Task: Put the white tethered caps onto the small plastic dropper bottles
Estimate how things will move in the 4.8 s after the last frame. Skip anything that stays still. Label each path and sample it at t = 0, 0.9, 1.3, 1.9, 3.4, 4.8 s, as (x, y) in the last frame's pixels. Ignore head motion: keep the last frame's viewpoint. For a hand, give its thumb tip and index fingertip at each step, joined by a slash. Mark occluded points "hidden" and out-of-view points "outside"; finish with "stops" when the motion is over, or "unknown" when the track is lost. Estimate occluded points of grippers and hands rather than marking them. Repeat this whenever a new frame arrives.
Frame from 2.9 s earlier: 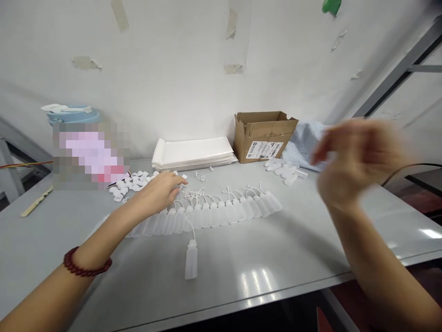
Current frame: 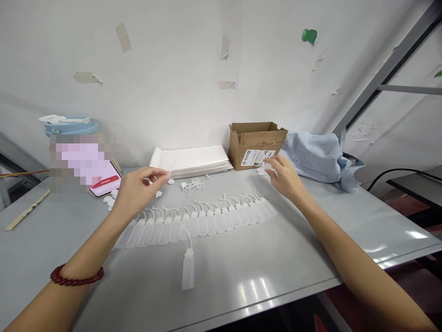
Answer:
translucent dropper bottle: hidden (220, 206) (225, 216) (229, 226) (200, 268) (200, 268)
white tethered cap: (169, 175) (213, 202) (218, 210) (223, 214) (200, 247) (199, 248)
left hand: (170, 177)/(169, 180) (210, 206)/(215, 203) (218, 207)/(216, 207) (223, 214)/(224, 211) (197, 276)/(202, 252) (189, 186)/(191, 187)
right hand: (269, 170)/(261, 165) (223, 218)/(228, 207) (222, 225)/(222, 211) (223, 225)/(219, 208) (212, 274)/(204, 267) (254, 173)/(251, 178)

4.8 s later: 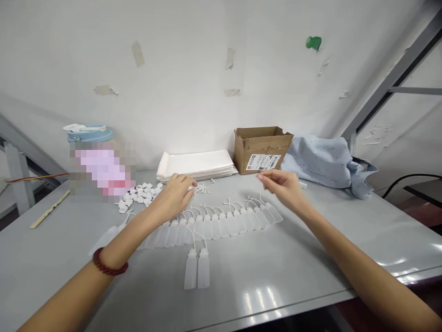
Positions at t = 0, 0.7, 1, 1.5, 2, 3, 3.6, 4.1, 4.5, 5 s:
translucent dropper bottle: hidden hidden hidden (246, 197) (245, 212) (232, 221) (226, 239) (216, 265) (212, 269) (212, 264)
white tethered cap: hidden hidden (196, 185) (208, 190) (221, 205) (228, 212) (222, 224) (216, 247) stops
left hand: (195, 190)/(196, 190) (195, 192)/(201, 192) (195, 187)/(200, 185) (204, 193)/(210, 190) (217, 209)/(226, 205) (231, 228)/(233, 218) (225, 249)/(226, 224) (208, 271)/(212, 263) (207, 276)/(210, 267) (212, 268)/(210, 260)
right hand: (259, 178)/(256, 183) (273, 183)/(265, 179) (276, 182)/(267, 177) (244, 201)/(238, 189) (235, 215)/(228, 197) (229, 222)/(229, 210) (222, 235)/(229, 229) (220, 257)/(218, 255) (221, 262)/(215, 260) (221, 264)/(215, 258)

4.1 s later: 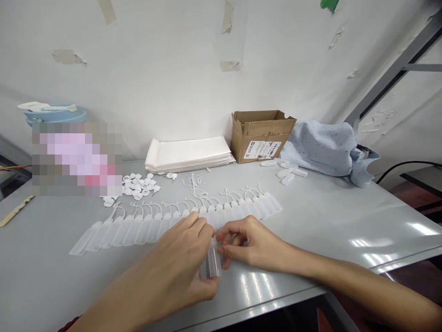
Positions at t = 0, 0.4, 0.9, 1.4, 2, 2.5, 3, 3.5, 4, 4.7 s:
translucent dropper bottle: hidden hidden hidden hidden hidden (287, 178) (276, 174) (237, 200) (236, 203) (240, 206)
white tethered cap: hidden hidden hidden hidden hidden (179, 178) (197, 190) (212, 203) (214, 202) (210, 200)
left hand: (205, 266)/(209, 258) (204, 272)/(207, 262) (209, 263)/(207, 255) (185, 194)/(190, 194) (203, 194)/(201, 191) (178, 178)/(183, 180) (198, 190)/(195, 191) (212, 202)/(211, 203) (209, 202)/(208, 203) (203, 201)/(203, 201)
right hand: (218, 251)/(215, 249) (218, 256)/(213, 254) (218, 257)/(212, 251) (225, 242)/(225, 243) (284, 168)/(277, 164) (291, 179)/(282, 176) (266, 177)/(264, 172) (234, 205)/(230, 191) (236, 202)/(248, 204) (239, 201)/(239, 199)

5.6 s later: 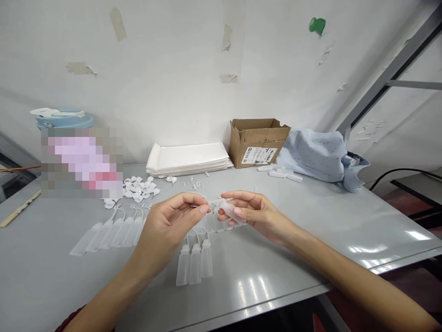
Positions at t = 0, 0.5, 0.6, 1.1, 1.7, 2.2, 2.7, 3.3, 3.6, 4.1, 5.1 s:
translucent dropper bottle: (233, 212) (234, 216) (233, 217) (233, 223) (232, 217) (230, 222) (223, 243) (218, 263) stops
white tethered cap: (213, 206) (219, 207) (222, 207) (223, 213) (224, 206) (225, 210) (220, 229) (218, 235) (217, 237) (216, 242) (217, 244)
left hand: (207, 205)/(207, 207) (212, 209)/(212, 207) (215, 211)/(215, 205) (222, 215)/(222, 213) (216, 221)/(222, 213) (230, 231)/(231, 208) (225, 250)/(231, 235) (215, 273)/(222, 264) (213, 275)/(217, 271) (208, 260)/(200, 270) (191, 213)/(186, 232)
right hand: (233, 210)/(222, 197) (233, 213)/(225, 206) (233, 214)/(224, 206) (231, 221)/(222, 213) (231, 209)/(231, 207) (228, 213)/(231, 208) (222, 229)/(224, 231) (222, 259)/(222, 260) (221, 263)/(222, 260) (220, 259)/(220, 253) (218, 294)/(237, 275)

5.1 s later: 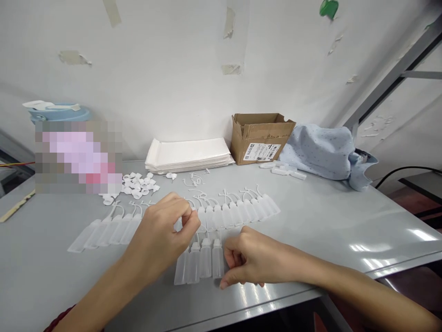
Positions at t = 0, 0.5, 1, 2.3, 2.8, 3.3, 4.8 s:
white tethered cap: (217, 243) (225, 243) (226, 242) (216, 243) stops
left hand: (190, 211)/(185, 231) (190, 210)/(183, 232) (189, 211)/(180, 232) (189, 212)/(181, 233) (188, 204)/(184, 219) (199, 197)/(207, 197) (199, 197)/(198, 197)
right hand: (218, 295)/(238, 274) (221, 290)/(220, 254) (225, 296)/(220, 244) (222, 286)/(210, 235) (225, 250)/(218, 214) (283, 170)/(276, 164) (261, 172)/(260, 171)

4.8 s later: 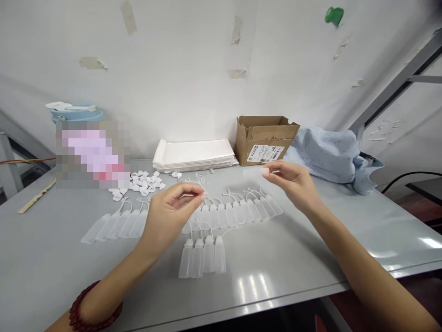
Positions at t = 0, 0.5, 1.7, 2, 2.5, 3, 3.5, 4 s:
translucent dropper bottle: (275, 172) (235, 222) (237, 219) (236, 212) (237, 213) (236, 211) (236, 214) (234, 219)
white tethered cap: (204, 194) (222, 211) (229, 209) (230, 204) (230, 205) (231, 204) (229, 209) (223, 215)
left hand: (205, 195)/(204, 195) (219, 207)/(219, 209) (223, 220)/(235, 213) (226, 224)/(237, 206) (224, 225)/(240, 208) (225, 227)/(243, 225) (223, 216)/(226, 213) (222, 216)/(224, 222)
right hand: (264, 173)/(263, 172) (233, 207)/(225, 212) (234, 210)/(225, 206) (235, 206)/(225, 204) (235, 203)/(229, 205) (236, 201)/(228, 204) (234, 209)/(230, 210) (233, 221)/(225, 213)

